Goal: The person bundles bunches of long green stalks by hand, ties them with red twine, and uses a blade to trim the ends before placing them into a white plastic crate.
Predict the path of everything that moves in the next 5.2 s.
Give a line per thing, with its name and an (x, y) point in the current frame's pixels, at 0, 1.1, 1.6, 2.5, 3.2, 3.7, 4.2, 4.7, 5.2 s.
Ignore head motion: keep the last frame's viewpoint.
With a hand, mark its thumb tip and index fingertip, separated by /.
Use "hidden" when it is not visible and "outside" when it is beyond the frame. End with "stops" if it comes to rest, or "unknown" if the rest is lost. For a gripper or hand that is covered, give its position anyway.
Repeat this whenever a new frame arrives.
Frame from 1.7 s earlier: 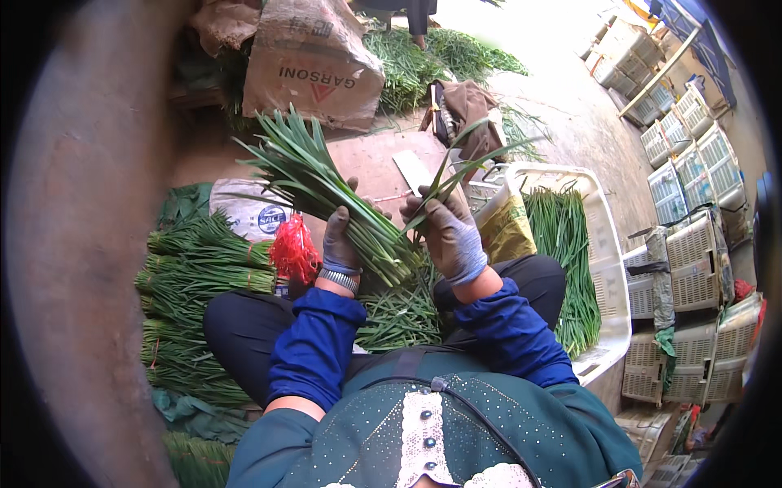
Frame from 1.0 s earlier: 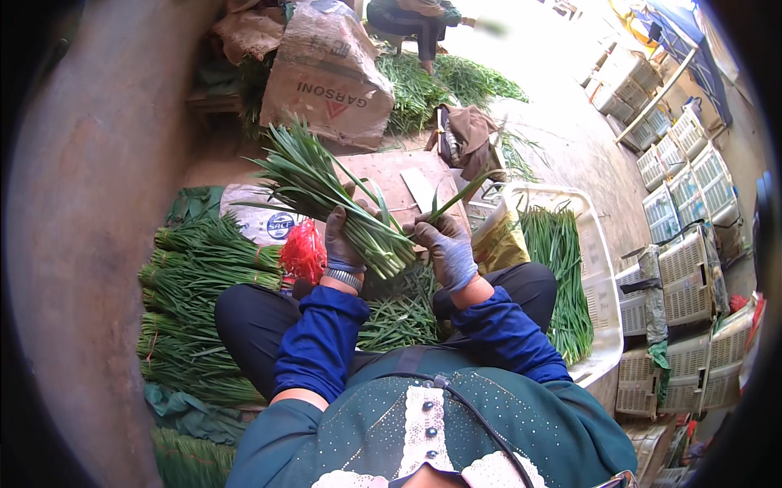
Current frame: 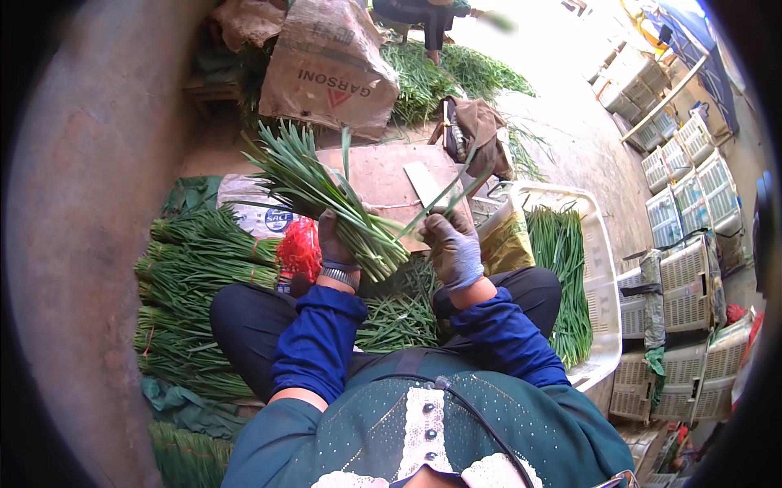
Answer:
bunch of long green stalks: (332, 205) (326, 196) (307, 208) (337, 201) (321, 188) (325, 187) (325, 190) (308, 187) (306, 179)
left hand: (326, 210)/(350, 195) (322, 207)/(337, 194) (305, 211)/(323, 195) (333, 207)/(354, 187) (335, 202)/(355, 194) (333, 202)/(349, 187) (339, 201)/(355, 191) (319, 194)/(329, 185) (344, 194)/(338, 184)
right hand: (436, 217)/(435, 210) (432, 257)/(432, 250) (518, 144)/(518, 140) (421, 238)/(422, 235) (396, 259)/(400, 252) (418, 261)/(417, 252) (408, 229)/(407, 225) (430, 298)/(434, 293) (387, 228)/(401, 224)

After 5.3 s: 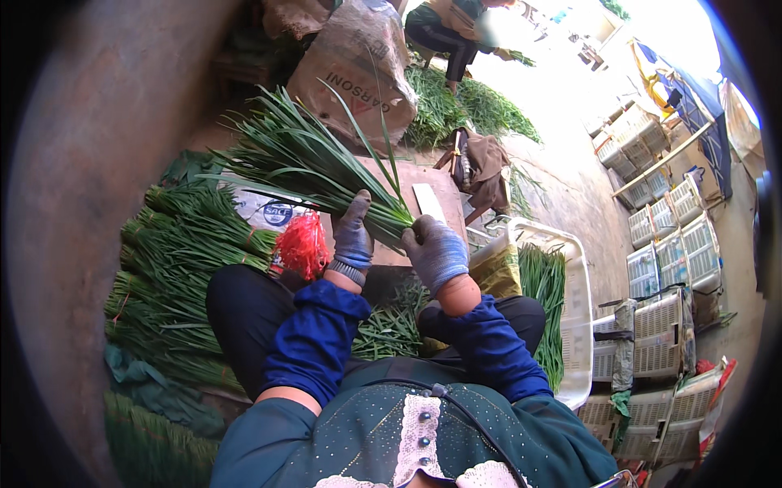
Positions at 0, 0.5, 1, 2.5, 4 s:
bunch of long green stalks: (330, 172) (329, 178) (378, 172) (392, 177) (427, 197)
left hand: (363, 197)/(359, 187) (352, 191)/(355, 182) (409, 222)/(417, 215) (431, 242)/(444, 241) (425, 276)/(429, 261)
right hand: (407, 233)/(417, 233) (440, 261)/(438, 261) (403, 276)/(422, 219) (424, 269)/(446, 226) (435, 206)/(448, 199)

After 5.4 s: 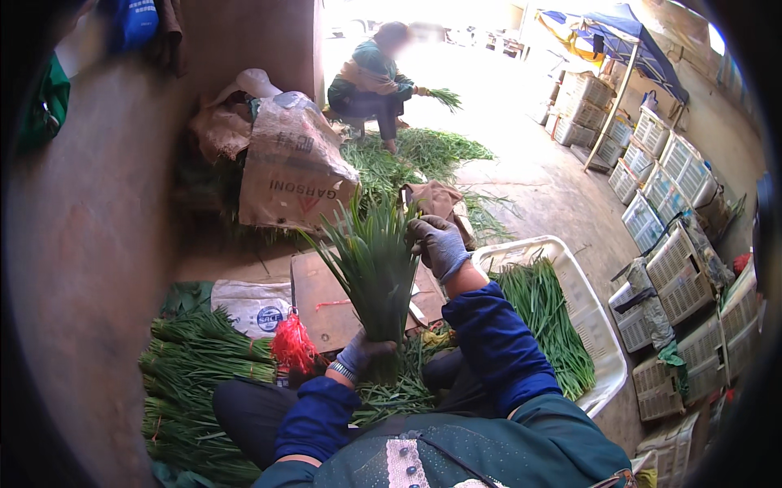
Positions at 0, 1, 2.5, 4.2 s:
left hand: (394, 346)/(398, 329) (398, 341)/(399, 321) (403, 331)/(400, 305) (410, 332)/(406, 311)
right hand: (413, 222)/(410, 225) (394, 241)/(394, 243) (380, 301)/(385, 279) (365, 259)/(377, 244)

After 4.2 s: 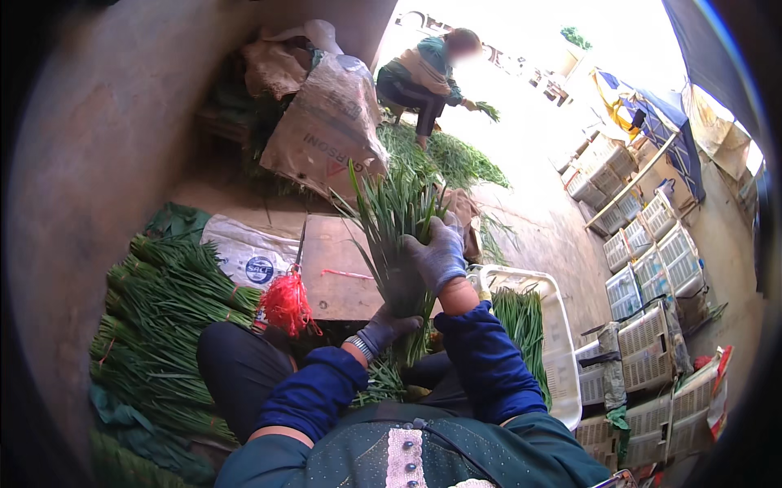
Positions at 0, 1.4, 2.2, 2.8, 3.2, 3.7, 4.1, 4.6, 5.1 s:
bunch of long green stalks: (401, 259) (391, 258) (402, 268) (386, 264) (406, 254) (339, 245) (350, 224) (362, 247) (355, 256)
left hand: (420, 322)/(419, 301) (406, 314)/(408, 299) (413, 325)/(414, 306) (405, 312)/(403, 291) (412, 291)/(415, 274) (359, 267)/(365, 253) (370, 242)/(373, 241) (353, 305)/(351, 283) (346, 312)/(346, 294)
right hand: (411, 239)/(425, 229) (443, 300)/(440, 294) (443, 251)/(439, 251) (418, 329)/(423, 299) (385, 287)/(393, 264) (372, 268)/(395, 227) (375, 282)/(389, 241) (368, 293)/(381, 276) (357, 305)/(385, 277)

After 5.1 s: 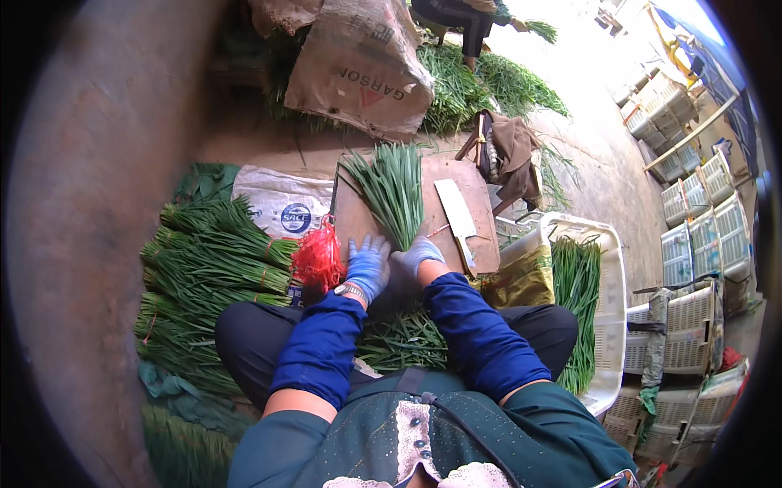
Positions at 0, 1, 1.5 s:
left hand: (386, 265)/(386, 245) (397, 236)/(391, 215) unknown
right hand: (398, 258)/(430, 223) (607, 336)/(611, 326) (573, 386)/(577, 384)

